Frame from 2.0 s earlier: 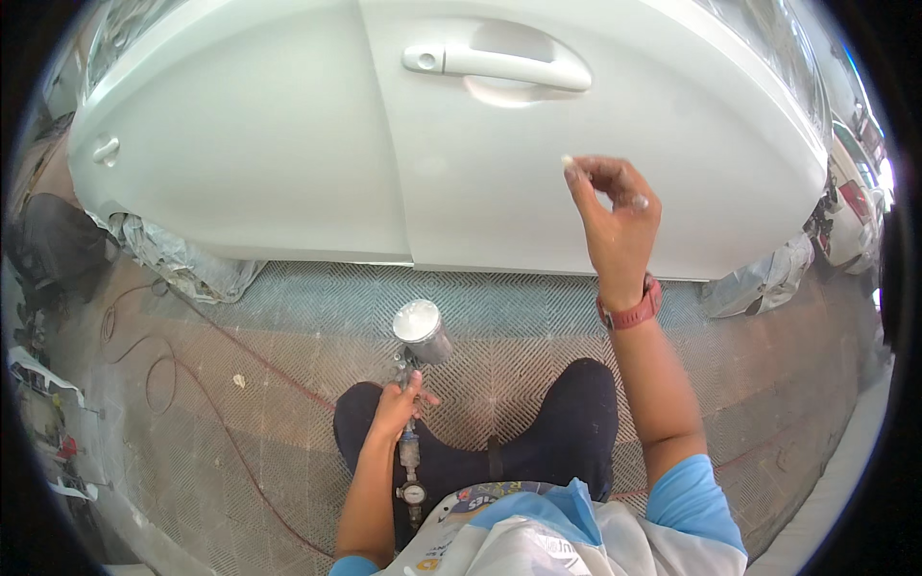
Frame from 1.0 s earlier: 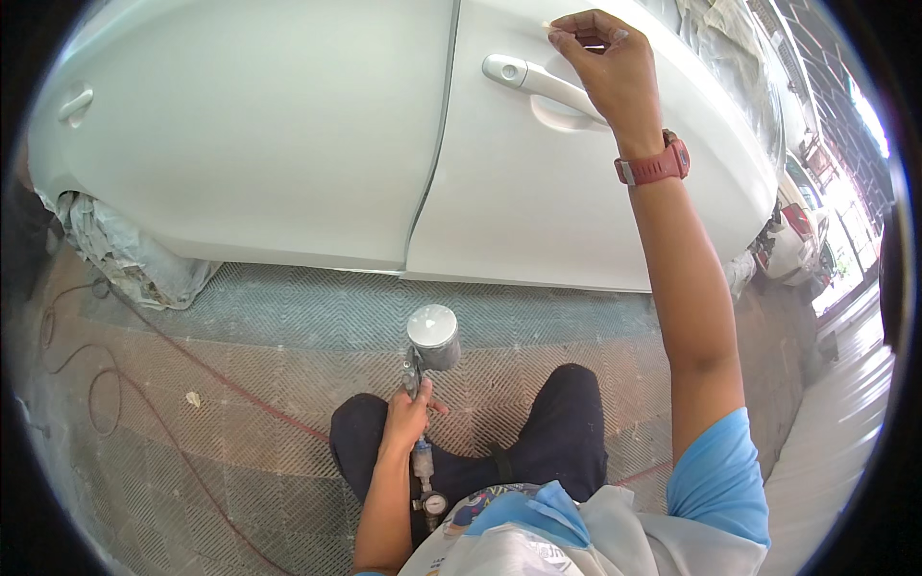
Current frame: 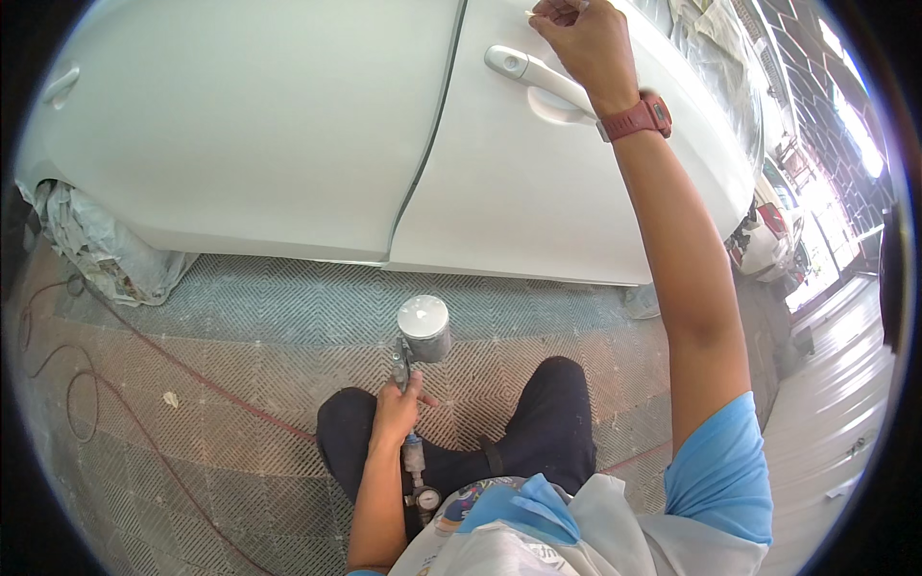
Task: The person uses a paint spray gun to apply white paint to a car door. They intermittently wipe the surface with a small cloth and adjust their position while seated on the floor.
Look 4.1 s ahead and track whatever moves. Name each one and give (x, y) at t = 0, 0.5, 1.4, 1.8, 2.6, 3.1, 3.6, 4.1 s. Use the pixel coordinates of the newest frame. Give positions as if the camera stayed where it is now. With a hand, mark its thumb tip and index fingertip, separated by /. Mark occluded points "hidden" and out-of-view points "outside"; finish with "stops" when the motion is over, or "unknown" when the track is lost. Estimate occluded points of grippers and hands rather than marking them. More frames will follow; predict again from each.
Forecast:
metal paint spray gun with cup: (405, 360) (406, 360) (404, 362) (398, 363) stops
small white cloth: (530, 14) (522, 14) (554, 10) (607, 241) (584, 345) (574, 360) (554, 288) (558, 221)
left hand: (418, 373)/(420, 378) (418, 373)/(421, 380) (417, 373)/(420, 379) (412, 372)/(417, 383) (402, 369)/(406, 384) (398, 371)/(402, 386) (399, 371)/(406, 392) (407, 370)/(411, 385)
right hand: (542, 17)/(544, 14) (536, 15)/(536, 12) (562, 17)/(569, 14) (608, 247)/(622, 253) (586, 352)/(587, 352) (577, 365)/(575, 366) (557, 299)/(562, 297) (557, 230)/(558, 224)

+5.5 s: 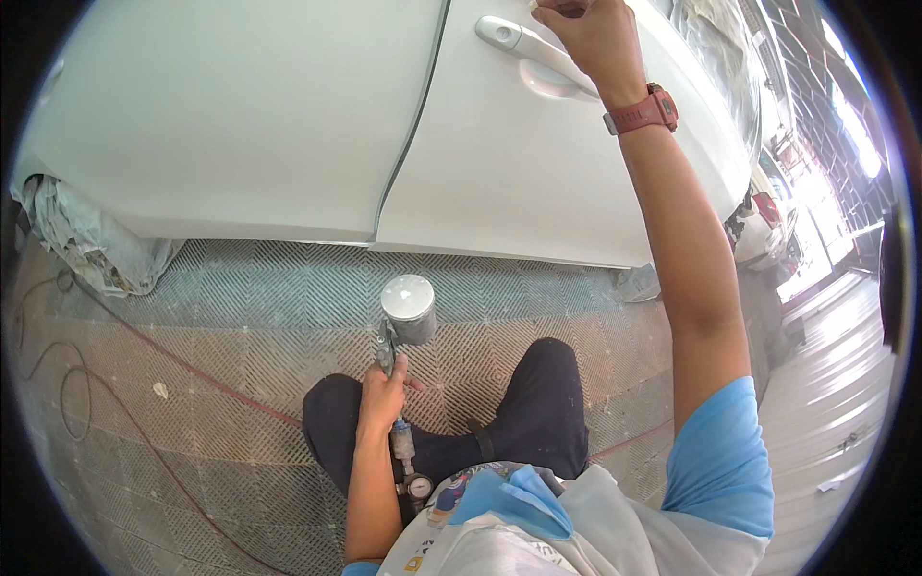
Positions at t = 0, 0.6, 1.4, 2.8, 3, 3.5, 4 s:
right hand: (543, 12)/(547, 9) outside outside outside outside outside outside

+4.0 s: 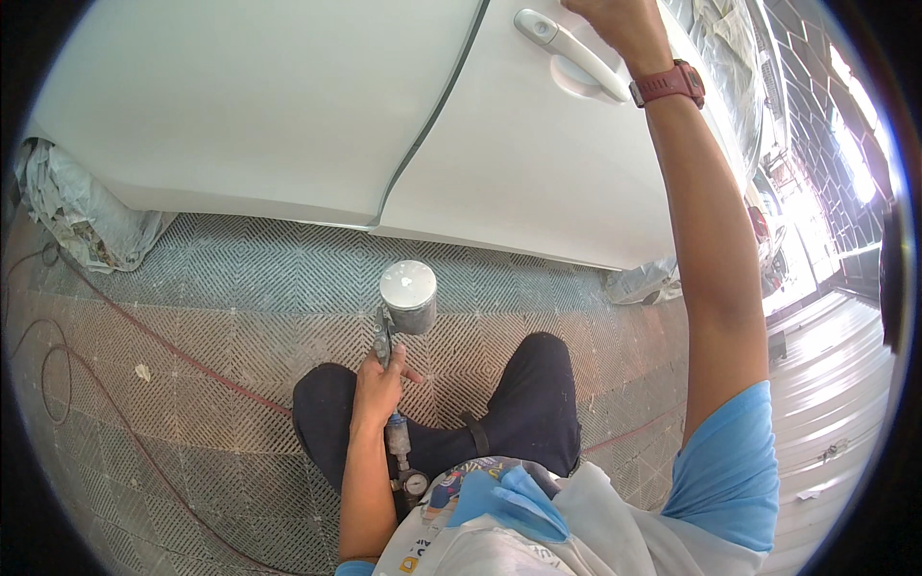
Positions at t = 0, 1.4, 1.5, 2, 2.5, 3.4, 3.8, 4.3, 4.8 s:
metal paint spray gun with cup: (386, 333) (361, 341) (360, 340) (356, 341) (357, 346) (361, 351) (466, 322) (721, 124) hidden
small white cloth: hidden hidden hidden (586, 311) (541, 282) hidden hidden hidden hidden
left hand: (401, 345)/(404, 353) (377, 344)/(372, 346) (377, 344)/(371, 346) (372, 343)/(366, 347) (373, 348)/(369, 351) (377, 353)/(379, 360) (486, 315)/(485, 355) (752, 5)/(662, 131) unknown
right hand: outside (574, 500)/(574, 502) (573, 490)/(574, 492) (586, 324)/(587, 320) (551, 288)/(547, 285) (611, 544)/(612, 545) (598, 413)/(600, 397) (802, 170)/(693, 134) unknown

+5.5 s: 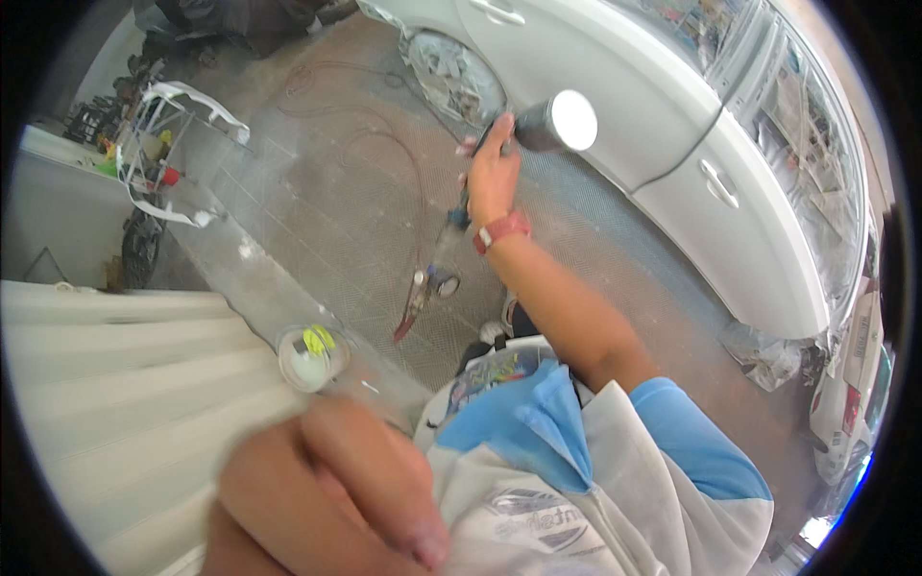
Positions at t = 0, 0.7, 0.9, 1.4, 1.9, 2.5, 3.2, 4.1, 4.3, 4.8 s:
metal paint spray gun with cup: (498, 138) (531, 64) (601, 74) (548, 183) (522, 153) (604, 214) (538, 164) (592, 199) (609, 212) (579, 180)
red air hose: (403, 328) (403, 279) (401, 289) (393, 208) (432, 173) (470, 192) (440, 179) (464, 195) (470, 196) (450, 189)
left hand: outside (373, 306)/(366, 307) (338, 305)/(333, 305) (344, 182)/(332, 188) (412, 142)/(404, 140) (448, 161)/(444, 158) (432, 137)/(422, 138) (450, 162)/(445, 160) (450, 161)/(445, 159) (439, 147)/(430, 148)
right hand: (505, 122)/(482, 138) (546, 54)/(525, 66) (617, 68)/(597, 80) (548, 177)/(546, 192) (526, 153)/(514, 157) (607, 211)/(602, 212) (536, 164)/(543, 160) (592, 199)/(584, 201) (612, 211)/(604, 213) (579, 183)/(569, 184)

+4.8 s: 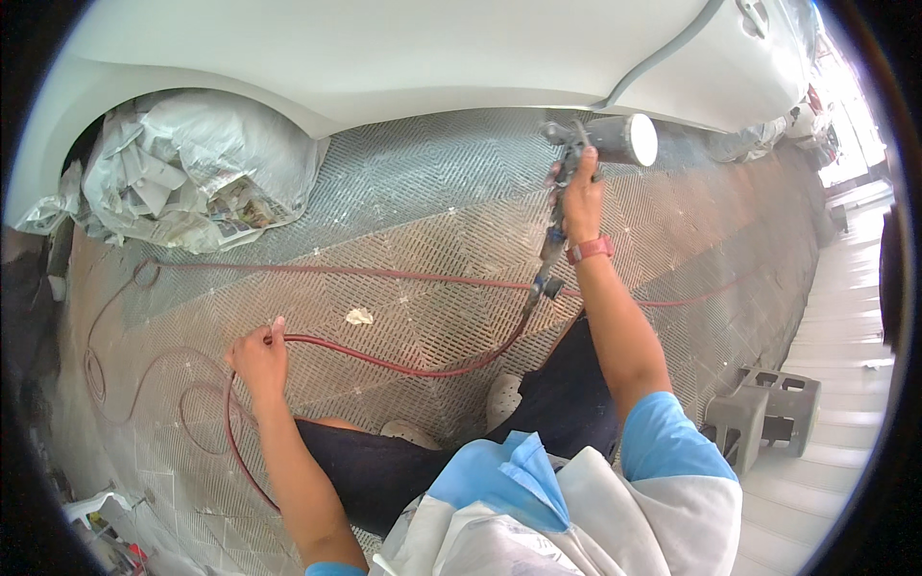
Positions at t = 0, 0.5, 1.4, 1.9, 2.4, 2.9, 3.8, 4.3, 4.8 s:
metal paint spray gun with cup: (576, 144) (403, 165) (661, 130) (569, 119) (382, 120) (642, 112) (564, 84) (294, 85) (661, 79)
red air hose: (367, 359) (358, 391) (426, 332) (375, 358) (361, 385) (424, 350) (368, 357) (349, 375) (416, 340)
left hand: (279, 324)/(270, 338) (280, 323)/(272, 343) (342, 328)/(331, 329) (288, 312)/(278, 327) (278, 313)/(271, 331) (338, 312)/(326, 320) (269, 300)/(265, 318) (254, 308)/(254, 330) (320, 289)/(308, 300)
right hand: (588, 148)/(557, 165) (420, 158)/(393, 166) (676, 125)/(651, 131) (583, 124)/(548, 130) (394, 123)/(378, 126) (657, 114)/(623, 127) (584, 82)/(539, 94) (304, 67)/(295, 85) (678, 81)/(640, 93)

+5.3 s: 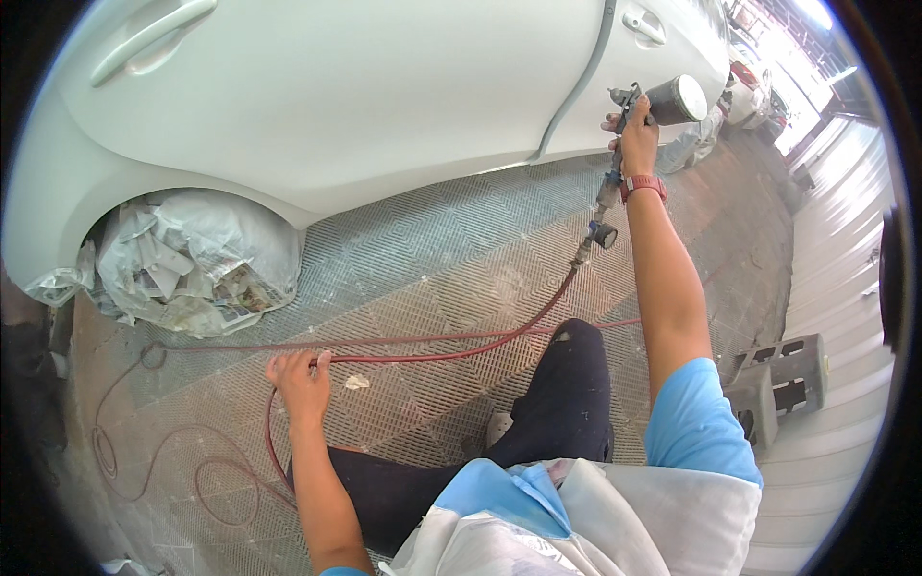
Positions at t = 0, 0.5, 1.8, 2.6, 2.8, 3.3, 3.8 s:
metal paint spray gun with cup: (631, 109) (453, 126) (634, 98) (456, 57) (299, 85) (150, 123) (536, 38)
red air hose: (418, 359) (352, 430) (421, 394) (342, 437) (318, 456) (303, 478) (392, 414)
left hand: (328, 353)/(316, 361) (255, 404)/(250, 421) (348, 432)/(318, 422) (244, 469)/(235, 472) (222, 502)/(218, 507) (219, 535)/(220, 539) (296, 457)/(282, 461)
right hand: (644, 95)/(617, 106) (467, 116)/(439, 134) (645, 85)/(616, 99) (475, 31)/(443, 76) (300, 60)/(292, 109) (146, 93)/(158, 141) (551, 21)/(528, 63)

